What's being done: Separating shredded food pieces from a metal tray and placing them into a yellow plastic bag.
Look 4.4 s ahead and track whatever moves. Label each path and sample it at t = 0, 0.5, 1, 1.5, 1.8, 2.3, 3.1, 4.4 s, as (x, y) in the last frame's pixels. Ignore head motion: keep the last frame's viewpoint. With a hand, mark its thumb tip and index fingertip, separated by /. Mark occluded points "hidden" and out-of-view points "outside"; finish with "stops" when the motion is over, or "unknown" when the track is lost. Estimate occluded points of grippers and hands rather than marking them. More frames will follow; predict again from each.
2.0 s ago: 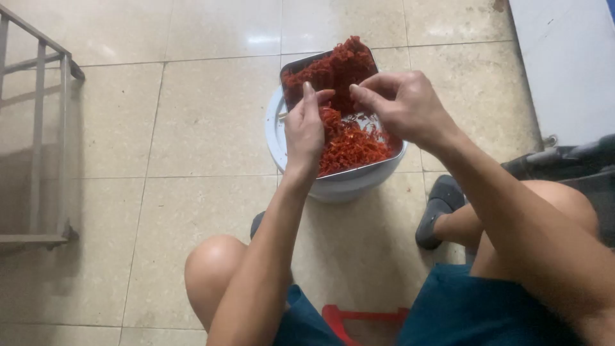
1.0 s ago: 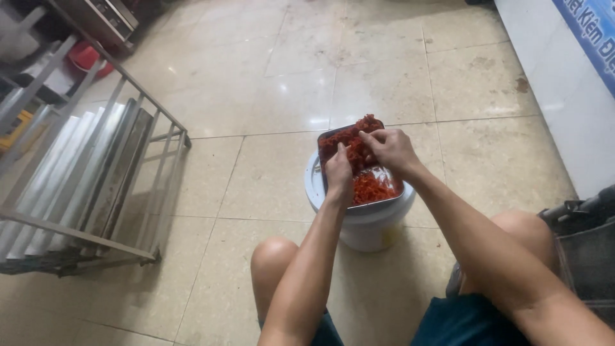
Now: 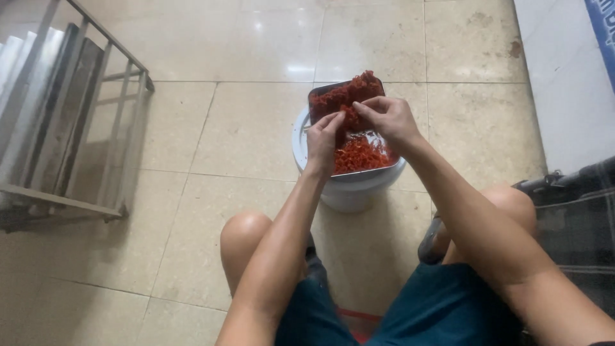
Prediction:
small clump of red shredded food: (350, 115) (341, 115) (345, 114) (348, 119) (342, 124) (334, 127) (337, 127) (350, 132)
left hand: (346, 112)/(345, 113) (332, 103)/(337, 106) (347, 114)/(353, 113) (342, 106)/(351, 116) (333, 113)/(336, 118) (337, 120)/(342, 125) (335, 128)/(339, 124) (349, 138)/(352, 137)
right hand: (345, 108)/(353, 108) (354, 108)/(354, 101) (343, 123)/(349, 123) (356, 108)/(358, 112) (361, 111)/(362, 118) (346, 127)/(343, 126) (353, 126)/(350, 123) (363, 112)/(362, 115)

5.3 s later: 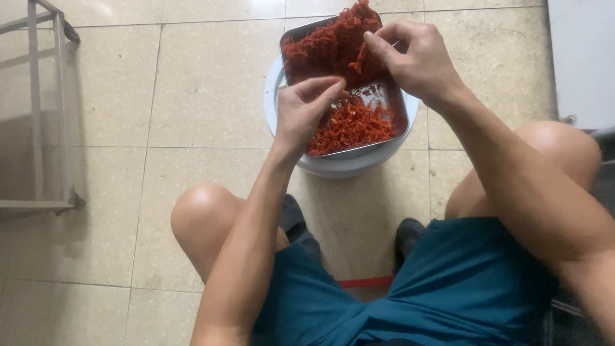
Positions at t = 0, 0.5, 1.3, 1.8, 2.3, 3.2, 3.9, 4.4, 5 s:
small clump of red shredded food: (359, 60) (346, 78) (340, 76) (341, 76) (342, 82) (346, 74) (350, 80) (346, 76) (344, 77)
right hand: (370, 41)/(366, 48) (348, 70)/(345, 68) (352, 78)/(349, 78) (347, 72)/(344, 71) (343, 71)/(352, 77) (350, 69)/(354, 73) (346, 69)/(355, 75) (349, 66)/(351, 70) (351, 77)/(347, 71)

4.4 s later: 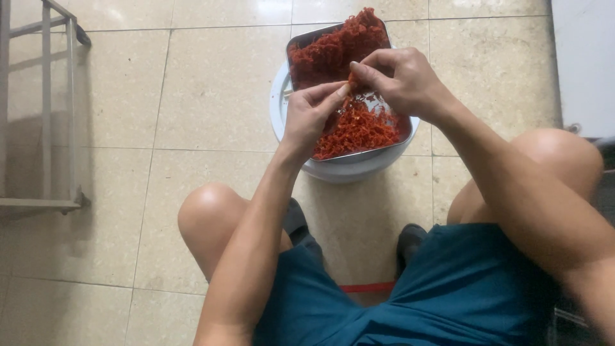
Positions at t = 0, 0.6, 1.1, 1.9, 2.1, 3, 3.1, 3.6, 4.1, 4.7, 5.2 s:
left hand: (345, 91)/(351, 87) (342, 90)/(347, 84) (341, 93)/(343, 83) (335, 93)/(338, 85) (342, 97)/(343, 94) (339, 87)/(345, 81) (342, 91)/(348, 82) (343, 91)/(346, 86) (352, 103)/(346, 101) (340, 91)/(342, 86) (350, 98)/(348, 85)
right hand: (354, 73)/(356, 77) (356, 83)/(353, 77) (357, 92)/(354, 90) (363, 83)/(367, 80) (356, 94)/(372, 90) (360, 79)/(358, 78) (358, 79)/(357, 79) (353, 90)/(347, 86) (362, 82)/(356, 83) (358, 86)/(354, 90) (357, 85)/(353, 92)

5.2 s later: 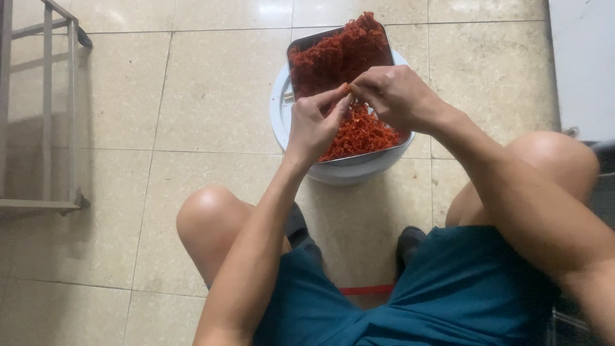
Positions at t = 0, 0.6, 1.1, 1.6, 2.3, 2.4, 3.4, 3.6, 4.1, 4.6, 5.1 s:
small clump of red shredded food: (348, 88) (338, 89) (349, 96) (330, 108) (349, 88) (350, 88) (345, 88) (347, 85) (345, 86) (341, 85) (350, 87)
left hand: (351, 100)/(349, 87) (334, 95)/(341, 84) (341, 100)/(349, 93) (331, 76)/(342, 71) (342, 96)/(345, 86) (349, 97)/(348, 88) (340, 94)/(344, 85) (345, 98)/(347, 84) (344, 96)/(345, 86) (336, 92)/(342, 86) (348, 96)/(352, 92)
right hand: (357, 87)/(354, 94) (363, 99)/(368, 98) (360, 96)/(359, 94) (342, 111)/(337, 100) (360, 85)/(353, 86) (358, 88)/(355, 91) (355, 92)/(348, 89) (358, 86)/(354, 91) (358, 92)/(351, 90) (352, 90)/(349, 86) (352, 81)/(355, 81)

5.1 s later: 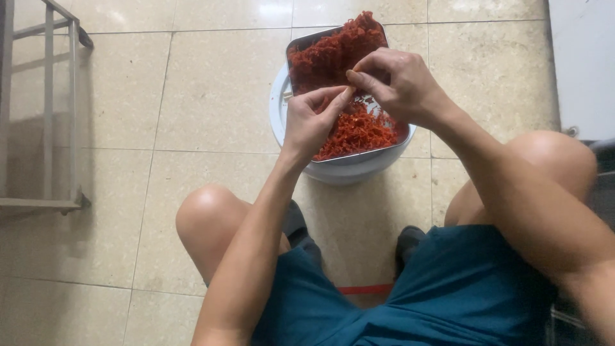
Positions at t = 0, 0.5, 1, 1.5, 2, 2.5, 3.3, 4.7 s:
small clump of red shredded food: (350, 86) (349, 88) (341, 101) (350, 93) (355, 86) (350, 84) (348, 85) (343, 104)
left hand: (348, 95)/(352, 91) (340, 94)/(349, 86) (333, 86)/(339, 67) (342, 96)/(352, 97) (348, 96)/(351, 83) (340, 91)/(345, 89) (337, 86)/(343, 103) (342, 103)/(344, 119)
right hand: (352, 80)/(355, 80) (354, 80)/(347, 89) (356, 89)/(355, 90) (355, 86)/(357, 81) (358, 78)/(365, 81) (359, 80)/(360, 82) (356, 87)/(350, 84) (370, 106)/(368, 99)

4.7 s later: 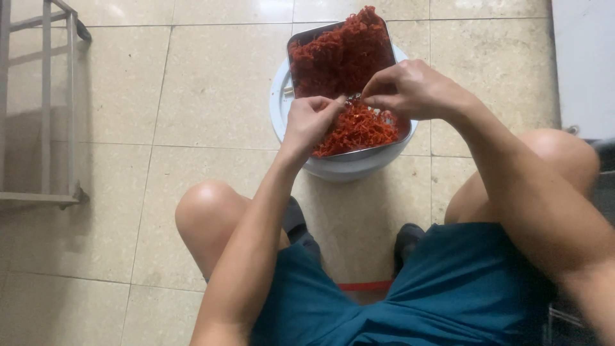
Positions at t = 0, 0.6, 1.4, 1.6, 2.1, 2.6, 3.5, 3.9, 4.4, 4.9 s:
small clump of red shredded food: (344, 102) (332, 102) (339, 97) (342, 88) (339, 98) (350, 83) (350, 86) (350, 86) (337, 80) (336, 79)
left hand: (343, 101)/(344, 117) (323, 72)/(353, 92) (338, 79)/(343, 108) (333, 76)/(335, 107) (336, 76)/(340, 111) (317, 72)/(321, 107) (344, 89)/(349, 86) (346, 87)/(350, 83) (328, 80)/(337, 77) (328, 76)/(339, 73)
right hand: (370, 104)/(369, 97) (342, 100)/(339, 98) (350, 87)/(349, 85) (362, 75)/(363, 79) (347, 94)/(350, 94) (363, 67)/(369, 73) (358, 84)/(355, 79) (358, 90)/(356, 85) (361, 85)/(364, 80) (343, 99)/(340, 94)

